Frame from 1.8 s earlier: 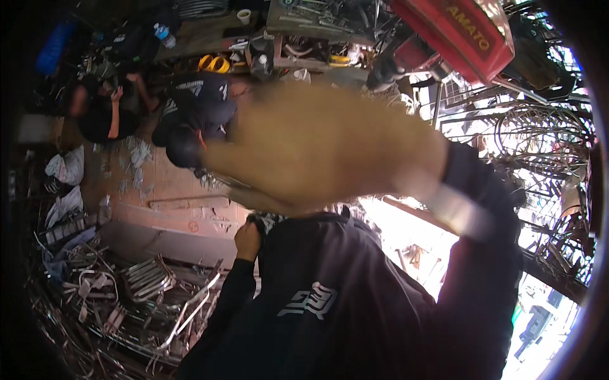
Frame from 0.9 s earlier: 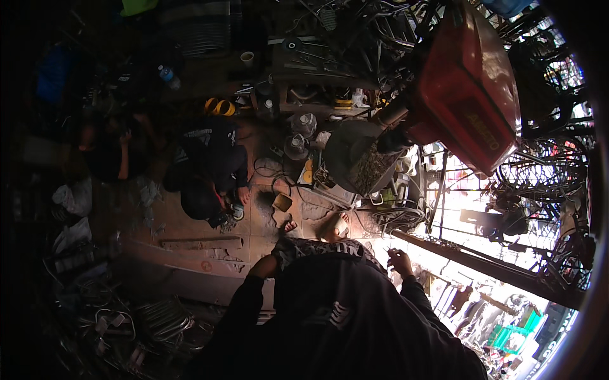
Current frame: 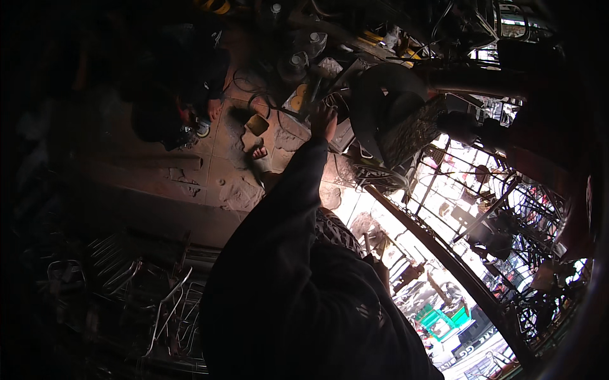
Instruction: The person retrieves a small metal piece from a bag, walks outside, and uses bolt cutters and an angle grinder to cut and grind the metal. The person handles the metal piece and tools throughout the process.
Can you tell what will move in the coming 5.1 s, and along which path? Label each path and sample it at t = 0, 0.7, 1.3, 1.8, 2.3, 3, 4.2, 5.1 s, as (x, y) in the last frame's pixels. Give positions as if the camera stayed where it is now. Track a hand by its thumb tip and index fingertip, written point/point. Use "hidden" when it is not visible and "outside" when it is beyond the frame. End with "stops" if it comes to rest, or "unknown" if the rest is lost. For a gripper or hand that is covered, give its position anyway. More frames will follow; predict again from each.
bunch of small shiny metal pieces: hidden (367, 240) (360, 225) (374, 228) (376, 237) (375, 200) hidden (101, 140)
left hand: (334, 115)/(333, 111) (313, 113)/(315, 115) (287, 151)/(287, 157) (304, 114)/(303, 112) (315, 200)/(313, 196) (347, 218)/(342, 213) unknown
right hand: (371, 262)/(372, 262) (362, 241)/(367, 237) (356, 221)/(358, 217) (375, 225)/(373, 224) (378, 230)/(372, 236) (371, 198)/(368, 203) (363, 199)/(359, 195) (97, 148)/(109, 143)

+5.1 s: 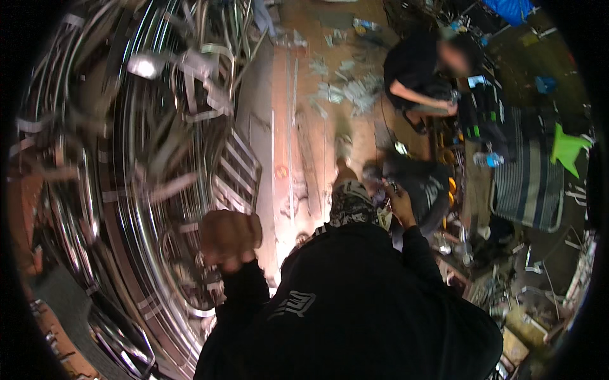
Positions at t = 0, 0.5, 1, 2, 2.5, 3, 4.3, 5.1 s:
bunch of small shiny metal pieces: (392, 188) (399, 82) (389, 19) outside hidden hidden outside outside
left hand: (239, 199)/(244, 191) (294, 101)/(287, 106) (295, 42)/(287, 44) outside unknown
right hand: (387, 184)/(385, 192) (390, 72)/(390, 84) (387, 12)/(386, 23) outside outside outside outside outside

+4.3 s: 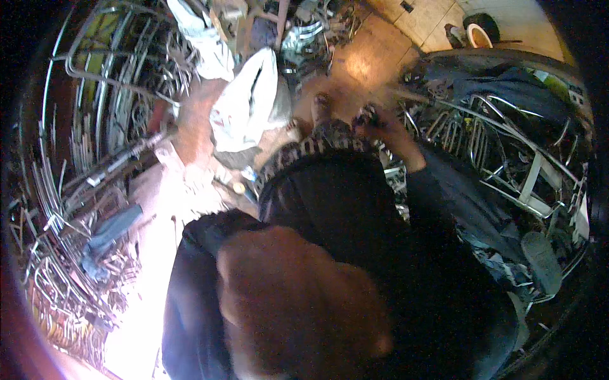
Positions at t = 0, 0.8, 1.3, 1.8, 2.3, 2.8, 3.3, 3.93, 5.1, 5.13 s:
bunch of small shiny metal pieces: (366, 116) (312, 134) (277, 147) (305, 95) (253, 69) (225, 57) (269, 104) (272, 116) (261, 118) (260, 118)
left hand: (306, 376)/(341, 364) (235, 364)/(245, 354) (204, 359)/(213, 352) (253, 359)/(266, 343) (207, 255)/(213, 247) (225, 126)/(213, 126) (193, 119)/(190, 117) (234, 117)/(233, 112) (231, 119)/(220, 118) (231, 119)/(220, 117)
right hand: (361, 131)/(359, 109) (295, 132)/(295, 126) (271, 160)/(274, 149) (297, 109)/(297, 101) (251, 99)/(254, 101) (218, 43)/(217, 46) (270, 105)/(272, 101) (274, 115)/(274, 112) (261, 118)/(263, 115) (260, 118)/(263, 115)

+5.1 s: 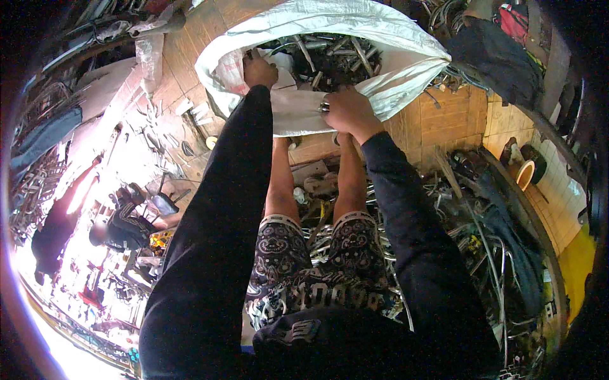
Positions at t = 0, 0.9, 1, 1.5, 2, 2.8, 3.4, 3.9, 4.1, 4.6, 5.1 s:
bunch of small shiny metal pieces: (325, 107) (314, 19) (325, 19) (334, 37) (332, 36) (315, 95) (317, 117) (329, 105) hidden hidden hidden
left hand: (272, 63)/(256, 48) (264, 43)/(268, 29) (282, 45)/(285, 34) (275, 53)/(279, 34) (274, 65)/(278, 53) (301, 43)/(294, 30) (320, 63)/(321, 42) (325, 103)/(333, 94) (333, 105)/(345, 93) (348, 89)/(353, 81) (356, 79)/(364, 62)
right hand: (327, 110)/(332, 105) outside outside (343, 14)/(341, 20) (359, 16)/(353, 23) (316, 99)/(318, 97) (321, 119)/(327, 113) (332, 115)/(335, 112) (346, 126)/(350, 120) (346, 129)/(348, 122) (332, 119)/(348, 108)

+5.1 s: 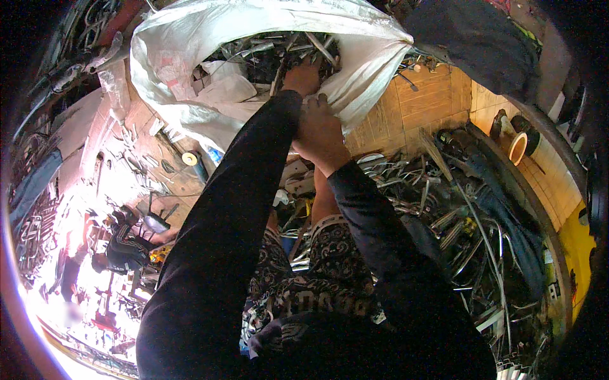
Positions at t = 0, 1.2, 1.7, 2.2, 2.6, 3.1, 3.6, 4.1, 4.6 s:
left hand: (315, 73)/(321, 53) (265, 85)/(264, 81) (237, 75)/(243, 61) (283, 78)/(291, 68) (311, 80)/(308, 79) (306, 79)/(305, 78) (315, 66)/(315, 63) (321, 71)/(314, 68) (303, 72)/(299, 66)
right hand: (286, 125)/(303, 110) (298, 128)/(303, 116) (298, 128)/(303, 121) (298, 130)/(303, 122) (299, 131)/(303, 124) (297, 131)/(303, 121) (296, 128)/(304, 116) (287, 129)/(296, 116) (299, 132)/(302, 124)

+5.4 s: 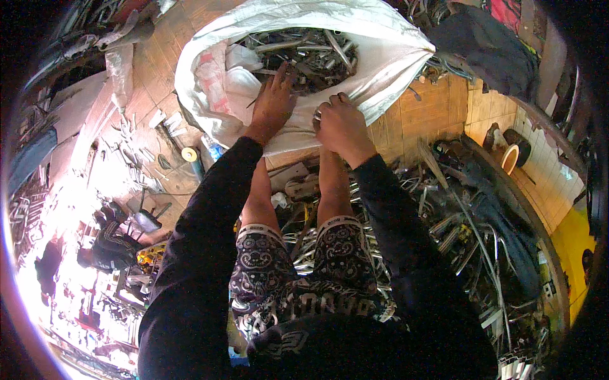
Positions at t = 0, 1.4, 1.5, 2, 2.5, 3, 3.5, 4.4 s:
white woven sack: (300, 70) (292, 79) (294, 79) (296, 69) (302, 72) (297, 69) (299, 74) (280, 67)
bunch of small shiny metal pieces: (318, 116) (328, 36) (335, 40) (323, 108) (328, 106) (354, 69) (279, 59) hidden
white plastic scrap: hidden (291, 43) (308, 44) (309, 72) (325, 60) (345, 42) hidden hidden
left hand: (299, 95)/(293, 76) (282, 133)/(279, 113) (282, 132)/(280, 112) (272, 78)/(272, 73) (262, 58)/(262, 46) (318, 83)/(315, 75) (246, 73)/(239, 43) (225, 102)/(233, 90)
right hand: (321, 121)/(327, 115) (322, 45)/(331, 31) (329, 49)/(340, 35) (331, 110)/(331, 99) (335, 112)/(334, 97) (346, 76)/(361, 58) (290, 66)/(278, 55) (240, 4)/(238, 5)

